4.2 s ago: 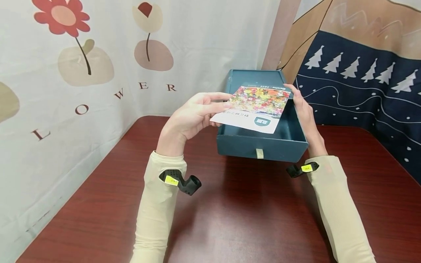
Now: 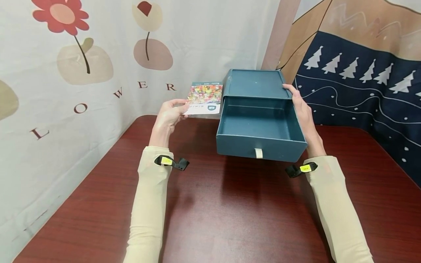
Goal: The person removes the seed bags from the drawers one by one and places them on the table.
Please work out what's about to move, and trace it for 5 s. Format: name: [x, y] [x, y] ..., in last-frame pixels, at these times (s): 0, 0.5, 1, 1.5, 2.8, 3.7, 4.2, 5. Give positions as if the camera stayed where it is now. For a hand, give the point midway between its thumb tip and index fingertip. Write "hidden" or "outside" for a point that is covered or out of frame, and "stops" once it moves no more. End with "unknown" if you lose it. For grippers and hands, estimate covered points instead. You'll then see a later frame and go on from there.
flower seed packet: [205, 98] [205, 105] [204, 115] [203, 120] [202, 130] stops
left hand: [183, 104] [184, 109] [184, 116] [185, 122] [185, 134] stops

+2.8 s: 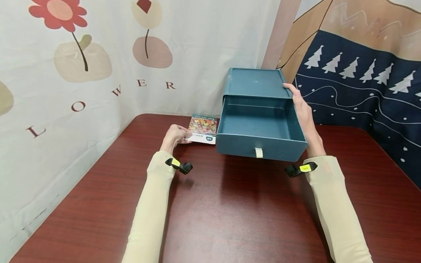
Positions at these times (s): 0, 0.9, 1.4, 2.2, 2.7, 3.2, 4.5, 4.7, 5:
left hand: [185, 134] [183, 137] [183, 136] [183, 135] [182, 133] [182, 130] [189, 112] [192, 108] [197, 104]

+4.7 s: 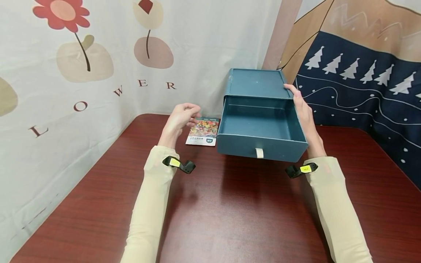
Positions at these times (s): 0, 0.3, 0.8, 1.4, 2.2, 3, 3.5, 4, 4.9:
left hand: [193, 108] [198, 104] [201, 100] [207, 97] [213, 98] [219, 101] [225, 106] [233, 112] [246, 129]

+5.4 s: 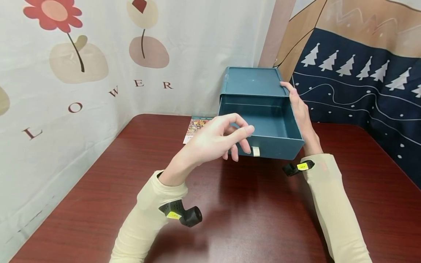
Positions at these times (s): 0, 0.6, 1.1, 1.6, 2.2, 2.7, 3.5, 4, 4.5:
teal drawer with pull tab: [259, 132] [259, 132] [259, 132] [258, 132] [259, 132] [260, 129] [259, 126] [256, 122] [255, 118]
left hand: [246, 134] [251, 149] [249, 157] [253, 165] [254, 163] [255, 159] [256, 152] [252, 144] [250, 138]

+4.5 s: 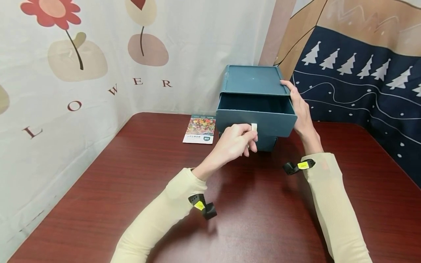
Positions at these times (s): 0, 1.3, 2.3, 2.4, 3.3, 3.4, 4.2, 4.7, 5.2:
teal drawer with pull tab: [255, 117] [255, 110] [255, 107] stops
left hand: [251, 137] [250, 125] [250, 120] [250, 120] [251, 116] [251, 116] [251, 114] [246, 116] [241, 120]

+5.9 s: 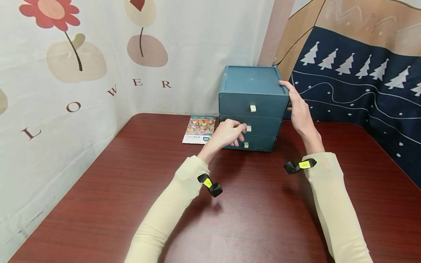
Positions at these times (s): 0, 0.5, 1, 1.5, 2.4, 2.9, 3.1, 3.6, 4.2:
teal drawer with pull tab: [251, 126] [250, 126] [251, 127] [251, 129] [252, 131] [251, 132] [251, 133] [251, 135] [253, 136]
left hand: [241, 130] [245, 132] [244, 133] [244, 136] [243, 142] [244, 144] [244, 146] [244, 149] [244, 152]

